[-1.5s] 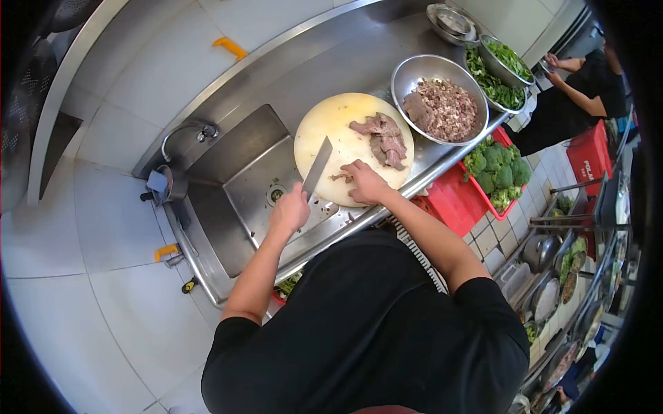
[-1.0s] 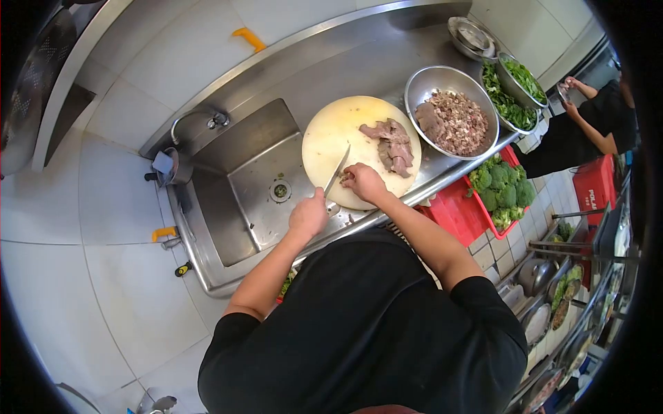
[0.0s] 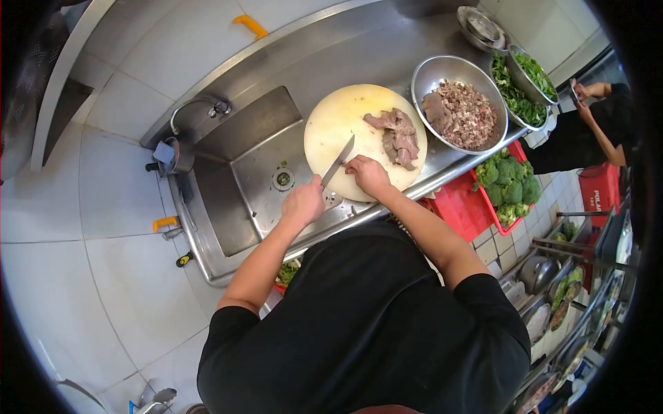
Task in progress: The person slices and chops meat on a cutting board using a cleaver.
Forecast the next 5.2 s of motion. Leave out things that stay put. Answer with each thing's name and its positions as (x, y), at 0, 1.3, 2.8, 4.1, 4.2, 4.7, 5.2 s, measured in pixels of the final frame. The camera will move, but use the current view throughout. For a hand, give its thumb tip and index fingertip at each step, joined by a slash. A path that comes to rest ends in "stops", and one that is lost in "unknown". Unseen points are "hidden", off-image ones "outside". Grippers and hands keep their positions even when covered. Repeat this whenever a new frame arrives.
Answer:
steel cleaver with wooden handle: (334, 168) (338, 169) (345, 183) (356, 191) (348, 183) (332, 172) (340, 173)
long slice of meat: (382, 120) (382, 120) (382, 120) (387, 119) (388, 115) (361, 176) (362, 183)
left hand: (320, 190)/(316, 186) (325, 188)/(319, 184) (334, 200)/(327, 197) (342, 203)/(338, 199) (334, 197)/(331, 193) (323, 184)/(319, 180) (327, 190)/(322, 187)
right hand: (351, 170)/(350, 171) (351, 168)/(353, 168) (365, 174)/(363, 172) (390, 125)/(389, 118) (391, 118)/(392, 115) (370, 178)/(363, 170) (370, 184)/(361, 173)

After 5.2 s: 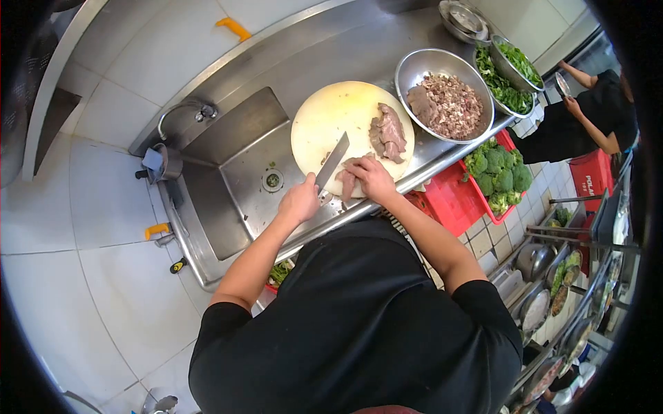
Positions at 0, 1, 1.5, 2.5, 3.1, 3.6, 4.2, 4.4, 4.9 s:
steel cleaver with wooden handle: (328, 169) (329, 169) (337, 169) (344, 181) (345, 183) (351, 163) (353, 162) (347, 184) (349, 157)
long slice of meat: (350, 178) (350, 179) (352, 176) (360, 174) (360, 173) (363, 167) stops
left hand: (316, 187)/(310, 184) (316, 192)/(312, 189) (323, 190)/(318, 186) (335, 204)/(328, 202) (337, 206)/(329, 203) (344, 182)/(336, 180) (347, 179)/(340, 177) (342, 207)/(334, 204) (344, 174)/(335, 173)

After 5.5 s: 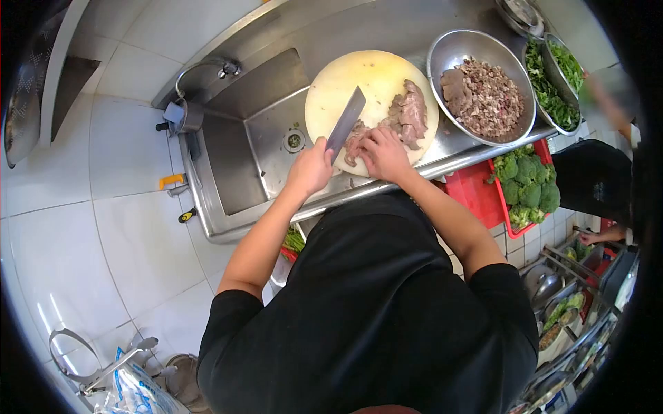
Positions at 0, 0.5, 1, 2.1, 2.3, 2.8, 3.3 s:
steel cleaver with wooden handle: (342, 130) (332, 161) (326, 177) (338, 141) (339, 131) (354, 103) (358, 103)
left hand: (330, 151)/(324, 148) (317, 182)/(311, 178) (313, 196)/(308, 190) (325, 154)/(321, 149) (323, 148)/(319, 144) (338, 121)/(345, 105) (463, 230)/(452, 219)
right hand: (364, 156)/(363, 148) (352, 162)/(353, 154) (352, 167)/(354, 161) (381, 136)/(382, 120) (401, 143)/(404, 132) (457, 280)/(459, 276) (407, 314)/(405, 315)

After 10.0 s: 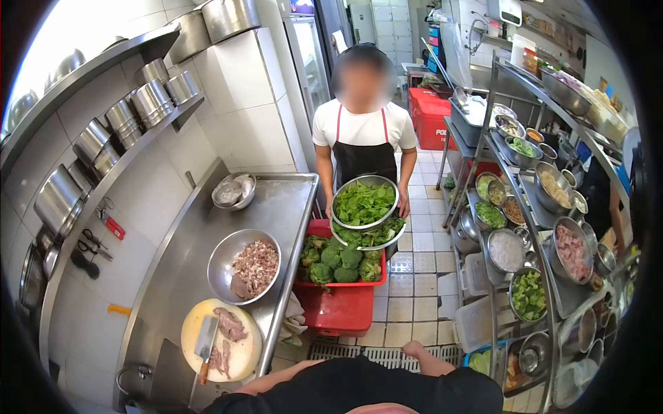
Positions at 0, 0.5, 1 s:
left hand: (332, 371)/(335, 370) (313, 386)/(315, 386) (299, 376)/(300, 377)
right hand: (402, 350)/(405, 354) (405, 372)/(406, 375) (411, 356)/(413, 357)

